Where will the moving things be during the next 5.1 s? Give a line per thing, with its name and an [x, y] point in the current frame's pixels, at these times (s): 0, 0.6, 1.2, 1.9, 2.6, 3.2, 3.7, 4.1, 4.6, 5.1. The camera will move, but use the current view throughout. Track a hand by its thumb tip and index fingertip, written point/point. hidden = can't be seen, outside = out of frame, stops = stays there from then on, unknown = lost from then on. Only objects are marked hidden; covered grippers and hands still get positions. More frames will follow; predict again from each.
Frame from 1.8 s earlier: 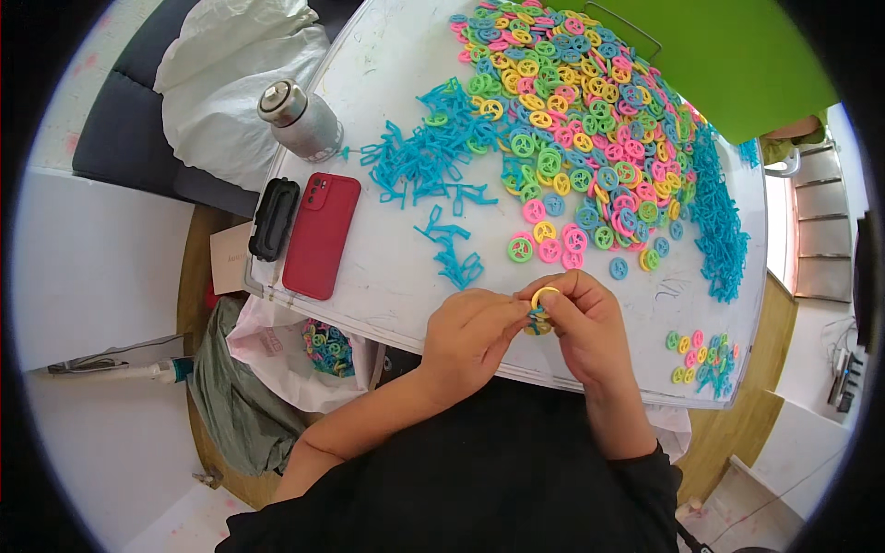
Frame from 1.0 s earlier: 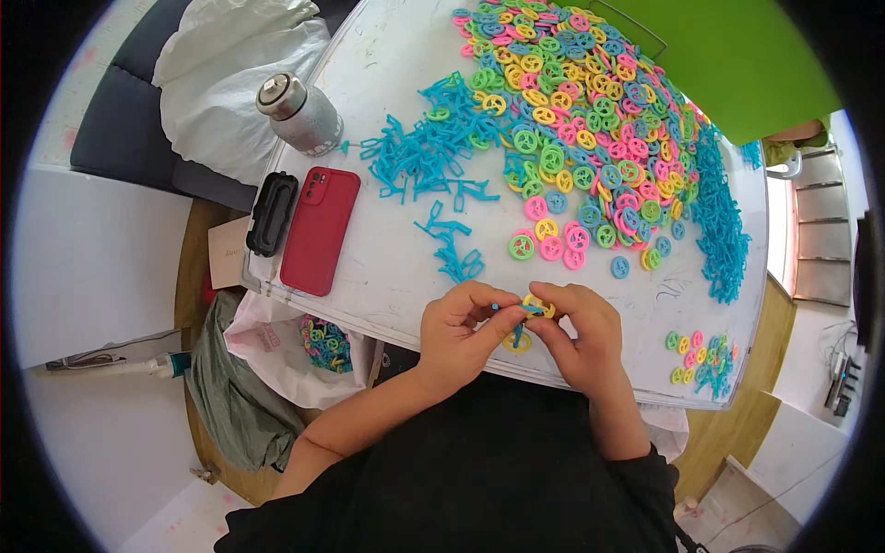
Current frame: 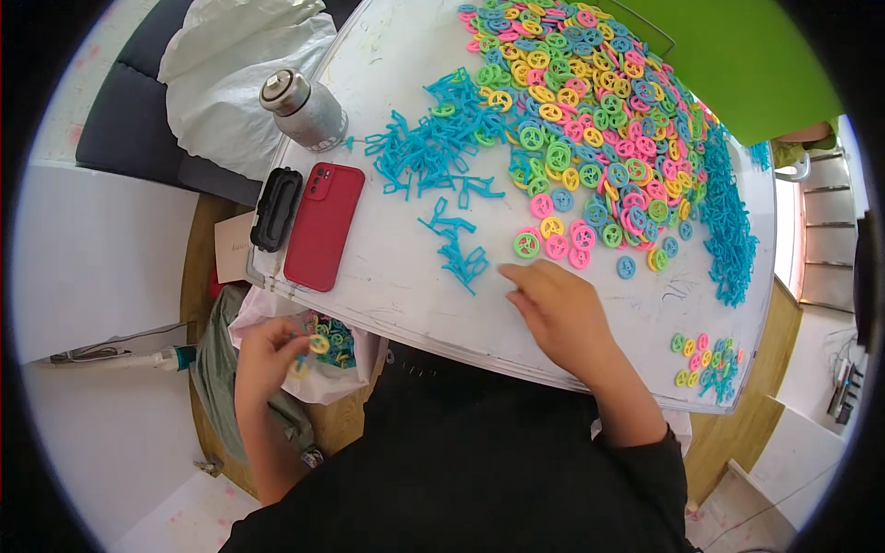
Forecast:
blue plastic bike frame: [474, 263] [484, 264] [506, 331] [506, 327] [508, 312] [522, 308] [510, 321] [508, 320] [529, 331] [518, 318]
pink plastic wheel: [556, 246] [556, 246] [556, 246] [556, 246] [546, 327] [536, 308] [536, 319] [531, 316] [543, 319] [536, 330]
left hand: [312, 342]/[309, 334] [423, 355]/[426, 332] [509, 347]/[502, 325] [507, 343]/[512, 325] [509, 321]/[518, 301] [519, 330]/[524, 313] [518, 334]/[508, 297] [518, 329]/[503, 294] [511, 357]/[526, 337] [502, 324]/[517, 303]
right hand: [518, 297]/[512, 265] [489, 292]/[493, 282] [520, 334]/[525, 307] [538, 322]/[538, 308] [548, 320]/[544, 302] [544, 298]/[539, 301] [541, 330]/[532, 300] [536, 327]/[530, 301] [552, 318]/[540, 302] [567, 285]/[579, 277]

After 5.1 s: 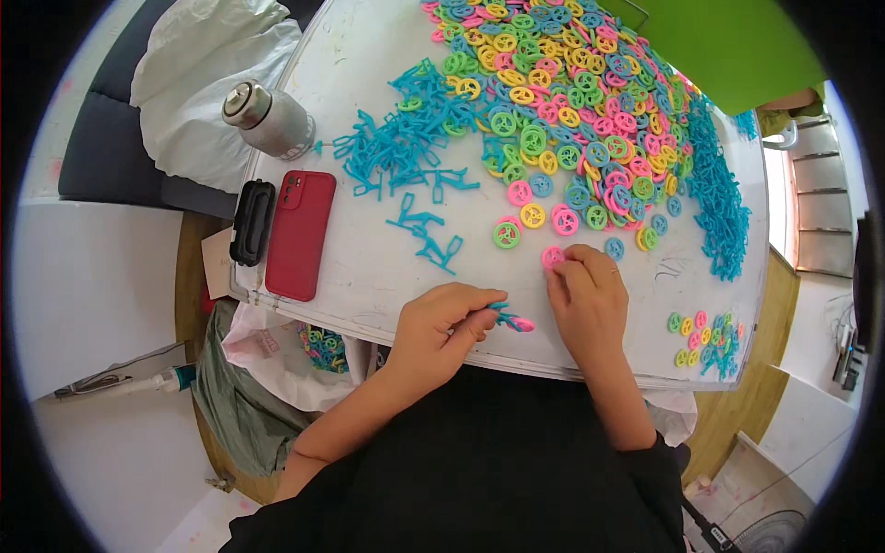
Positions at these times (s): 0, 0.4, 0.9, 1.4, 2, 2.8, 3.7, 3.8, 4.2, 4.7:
blue plastic bike frame: [502, 312] [495, 310] [512, 316] [516, 312] [507, 323] [402, 335] hidden hidden hidden hidden
pink plastic wheel: [521, 324] [517, 327] [536, 338] [519, 322] [503, 344] [396, 349] hidden hidden hidden hidden
pink plastic wheel: [553, 257] [543, 272] [527, 295] [522, 295] [522, 304] [415, 331] hidden hidden hidden hidden
blue plastic bike frame: [438, 254] [438, 254] [438, 254] [438, 254] [438, 254] [438, 254] [463, 328] [470, 328] [497, 324] [487, 327]
pink plastic wheel: [566, 221] [566, 221] [566, 221] [566, 221] [566, 221] [566, 221] [566, 221] [566, 221] [566, 221] [556, 256]
left hand: [487, 319]/[500, 297] [486, 311]/[494, 291] [505, 310]/[512, 295] [502, 312]/[501, 299] [501, 315]/[497, 303] [384, 337]/[379, 330] [478, 332]/[474, 302] [486, 335]/[483, 310] [490, 328]/[491, 314] [482, 327]/[487, 314]
right hand: [552, 272]/[563, 264] [553, 272]/[552, 251] [533, 287]/[529, 292] [527, 292]/[525, 280] [521, 324]/[521, 282] [510, 318]/[499, 284] [496, 329]/[485, 314] [502, 332]/[495, 320] [541, 291]/[544, 269] [570, 276]/[567, 256]

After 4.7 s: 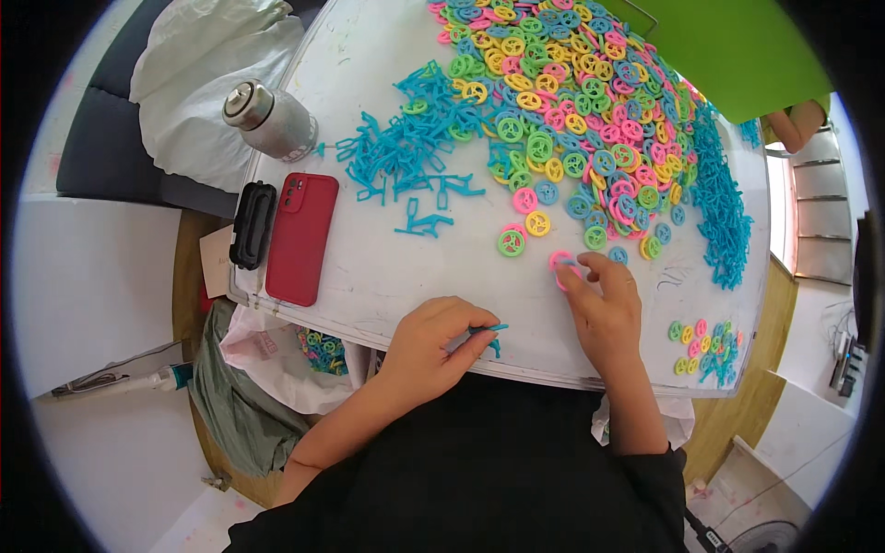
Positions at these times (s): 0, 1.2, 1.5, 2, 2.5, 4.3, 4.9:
blue plastic bike frame: [492, 336] [526, 317] [530, 327] [525, 327] [523, 332] [507, 296] [517, 312]
blue plastic wheel: [571, 265] [547, 306] [544, 305] [545, 311] [539, 318] [494, 334] [499, 344]
pink plastic wheel: [566, 279] [586, 277] stops
left hand: [486, 334]/[491, 322] [520, 310]/[524, 299] [524, 321]/[524, 307] [520, 327]/[517, 315] [522, 326]/[518, 315] [503, 310]/[507, 289] [507, 322]/[514, 301]
right hand: [574, 284]/[572, 264] [557, 306]/[549, 298] [550, 298]/[547, 296] [538, 322]/[541, 286] [530, 336]/[532, 294] [534, 294]/[528, 272] [533, 290]/[528, 279]

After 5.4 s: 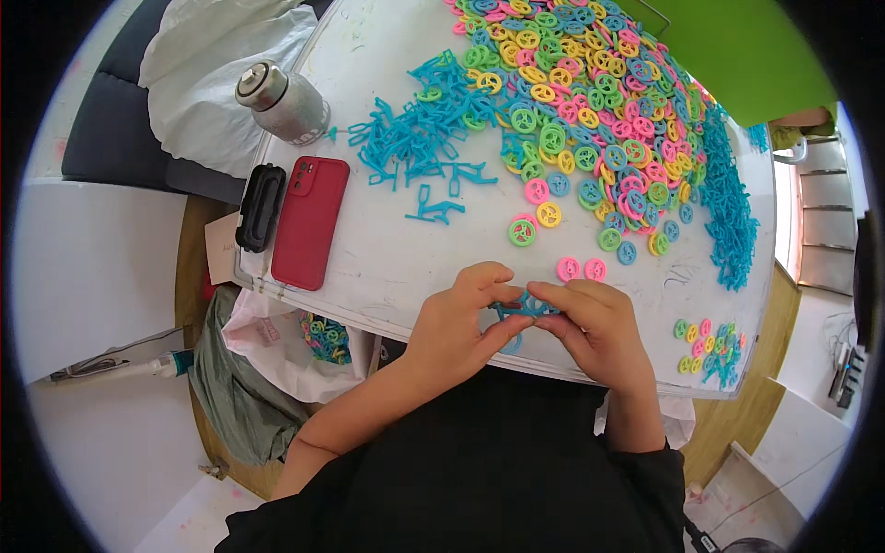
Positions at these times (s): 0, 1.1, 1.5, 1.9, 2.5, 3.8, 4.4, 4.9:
blue plastic bike frame: [434, 209] [452, 341] [491, 306] [496, 306] [504, 309] [500, 323] [504, 298] [510, 311]
green plastic wheel: [521, 232] [521, 232] [517, 235] [544, 291] [538, 288] [531, 311] [525, 305] [523, 338]
green plastic wheel: [608, 239] [608, 239] [608, 239] [608, 239] [608, 239] [608, 239] [611, 240] [557, 302]
left hand: [520, 328]/[520, 292] [469, 346]/[461, 314] [497, 310]/[501, 294] [495, 292]/[499, 286] [513, 319]/[505, 306] [511, 318]/[501, 311] [487, 298]/[495, 277] [505, 305]/[511, 290]
right hand: [548, 312]/[534, 281] [490, 341]/[482, 322] [529, 254]/[522, 224] [548, 292]/[540, 279] [540, 284]/[535, 281] [533, 319]/[527, 291] [616, 254]/[617, 223] [565, 298]/[565, 283]

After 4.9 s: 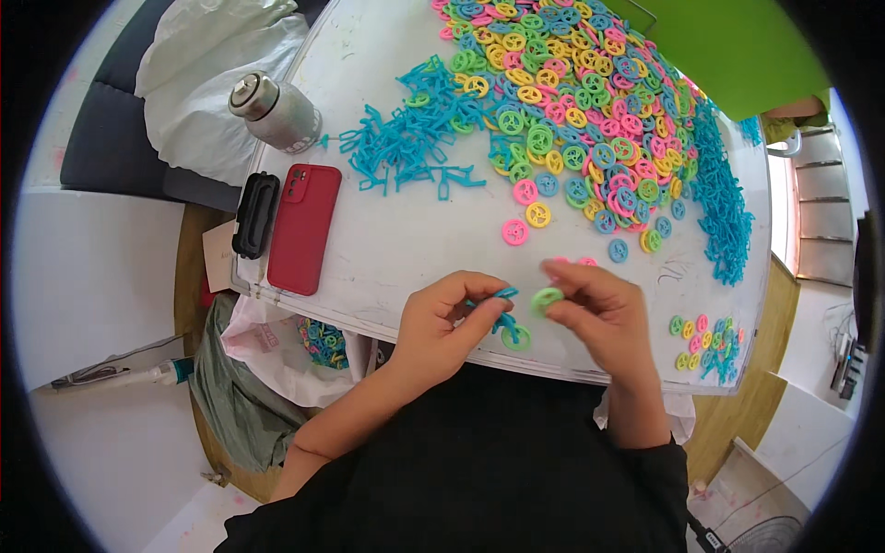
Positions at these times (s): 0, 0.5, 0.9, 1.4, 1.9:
blue plastic bike frame: [502, 311] [517, 309] [499, 317] [496, 318] [268, 363]
green plastic wheel: [516, 337] [517, 323] [506, 335] [503, 331] [272, 376]
green plastic wheel: [546, 300] [527, 294] [525, 303] [516, 305] [272, 342]
left hand: [497, 305]/[504, 290] [508, 317]/[510, 301] [502, 320]/[501, 305] [499, 314]/[496, 301] [272, 353]/[270, 343]
right hand: [558, 298]/[558, 283] [530, 290]/[528, 288] [528, 315]/[527, 277] [523, 314]/[517, 282] [530, 320]/[522, 282]

